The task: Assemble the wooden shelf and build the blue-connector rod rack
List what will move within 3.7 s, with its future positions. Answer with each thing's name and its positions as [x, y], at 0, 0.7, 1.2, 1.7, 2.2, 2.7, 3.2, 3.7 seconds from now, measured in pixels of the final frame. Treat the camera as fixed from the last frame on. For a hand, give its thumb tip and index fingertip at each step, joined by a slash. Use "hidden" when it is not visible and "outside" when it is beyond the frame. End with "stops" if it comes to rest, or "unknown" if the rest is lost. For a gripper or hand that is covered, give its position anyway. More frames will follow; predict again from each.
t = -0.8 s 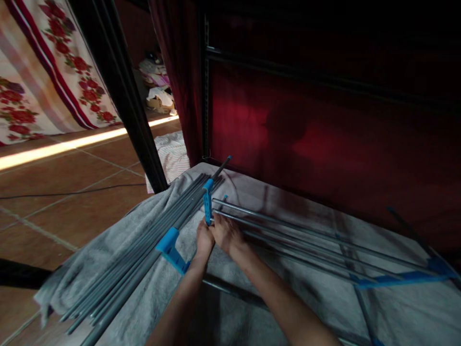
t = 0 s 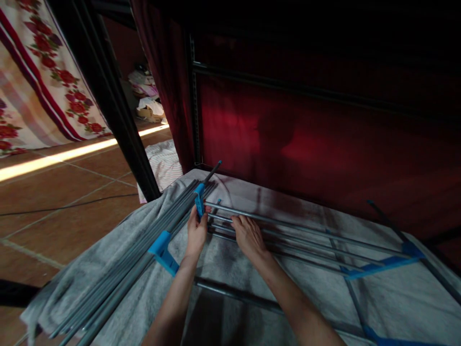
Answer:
metal rod rack with blue connectors: [263, 258] [262, 259] [262, 258] [262, 259] [264, 261] [270, 262] stops
left hand: [206, 213]/[206, 204] [208, 214]/[208, 212] [210, 217]/[208, 215] [208, 216]/[207, 213] [208, 216]/[207, 212] [209, 220]/[206, 209] [208, 205]/[207, 204] [208, 202]/[208, 201]
right hand: [233, 226]/[230, 223] [225, 224]/[224, 221] [203, 218]/[208, 211] [206, 217]/[207, 214] [206, 217]/[208, 216] [216, 226]/[210, 219] [222, 209]/[218, 207] [222, 207]/[219, 206]

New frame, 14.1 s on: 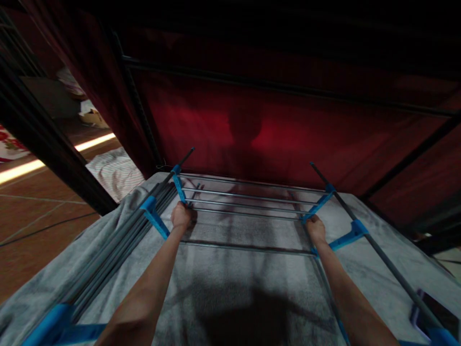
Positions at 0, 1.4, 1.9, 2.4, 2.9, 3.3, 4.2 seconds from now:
left hand: [187, 208]/[187, 207] [189, 262]/[192, 249] [235, 217]/[238, 213] [235, 216]/[237, 216] [235, 217]/[237, 216] [236, 217]/[238, 215] [232, 220]/[241, 216]
right hand: [309, 221]/[307, 218] [307, 254]/[305, 240] unknown

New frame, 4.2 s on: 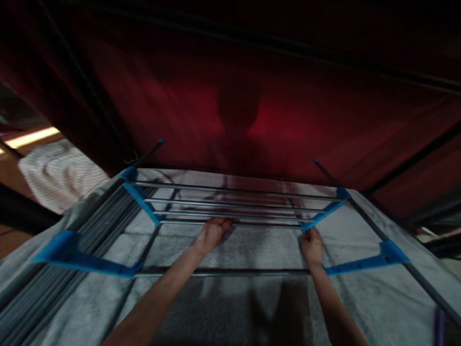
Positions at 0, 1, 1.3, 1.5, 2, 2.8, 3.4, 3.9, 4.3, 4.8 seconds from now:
metal rod rack with blue connectors: [232, 238] [232, 239] [232, 240] [235, 240] [236, 239] [236, 239] [237, 245] [237, 250] stops
left hand: [222, 229]/[232, 223] [226, 231]/[232, 224] [202, 231]/[206, 227] [157, 235]/[155, 228] [158, 226]/[157, 225] [159, 226]/[159, 225] [185, 246]/[183, 233] [225, 272]/[227, 264] [224, 271]/[225, 264] [222, 270]/[224, 264]

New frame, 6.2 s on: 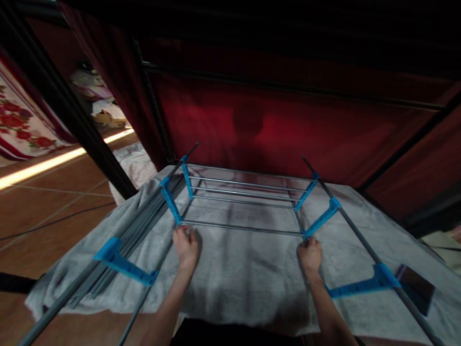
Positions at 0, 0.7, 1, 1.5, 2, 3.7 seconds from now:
left hand: [193, 231]/[192, 227] [181, 220]/[179, 221] [181, 220]/[178, 222] [183, 218]/[179, 220] [184, 223]/[180, 220] [223, 200]/[224, 200]
right hand: [306, 245]/[309, 238] [308, 245]/[307, 236] [308, 245]/[307, 235] [307, 245]/[305, 234] [302, 245]/[301, 235] [294, 217]/[298, 207]

